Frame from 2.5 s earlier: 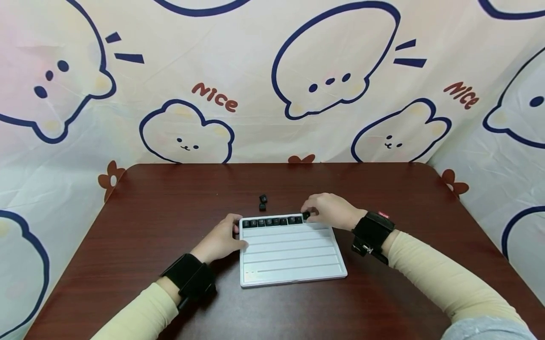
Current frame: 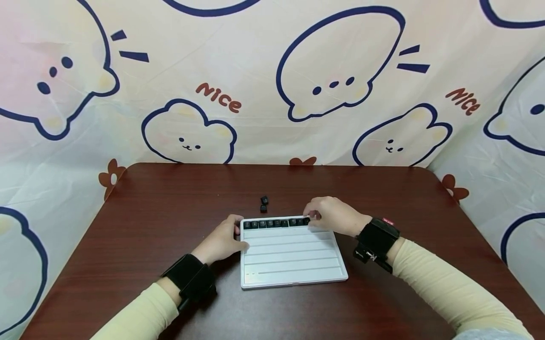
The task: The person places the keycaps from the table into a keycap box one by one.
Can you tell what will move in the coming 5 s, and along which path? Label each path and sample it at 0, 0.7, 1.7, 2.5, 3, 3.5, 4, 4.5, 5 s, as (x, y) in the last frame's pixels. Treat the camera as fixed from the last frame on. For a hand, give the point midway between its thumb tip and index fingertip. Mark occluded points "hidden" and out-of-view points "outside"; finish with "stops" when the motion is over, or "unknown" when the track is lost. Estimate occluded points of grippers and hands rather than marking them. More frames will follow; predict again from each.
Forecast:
black keycap: (265, 200) (265, 200) hidden (262, 197) (263, 197) (264, 197) (273, 196) (286, 197) (297, 203)
right hand: (317, 222) (294, 203) (270, 201) (269, 201) (270, 201) (272, 201) (279, 199) (292, 201) (304, 206)

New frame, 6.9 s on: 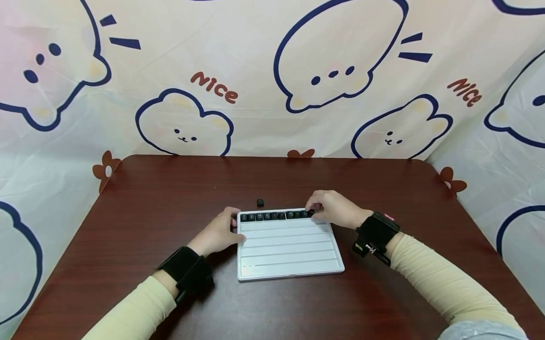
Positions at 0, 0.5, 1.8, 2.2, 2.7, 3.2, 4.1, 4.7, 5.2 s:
right hand: (318, 217) (319, 215) (321, 214) (321, 206) (297, 200) (271, 199) stops

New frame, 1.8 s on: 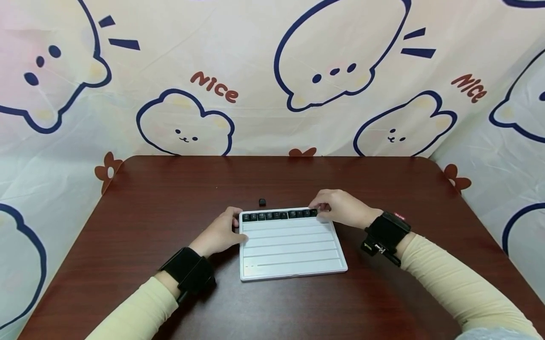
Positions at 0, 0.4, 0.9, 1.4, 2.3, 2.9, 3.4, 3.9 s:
right hand: (323, 213) (324, 206) (299, 199) (273, 199) (270, 204) (271, 202) stops

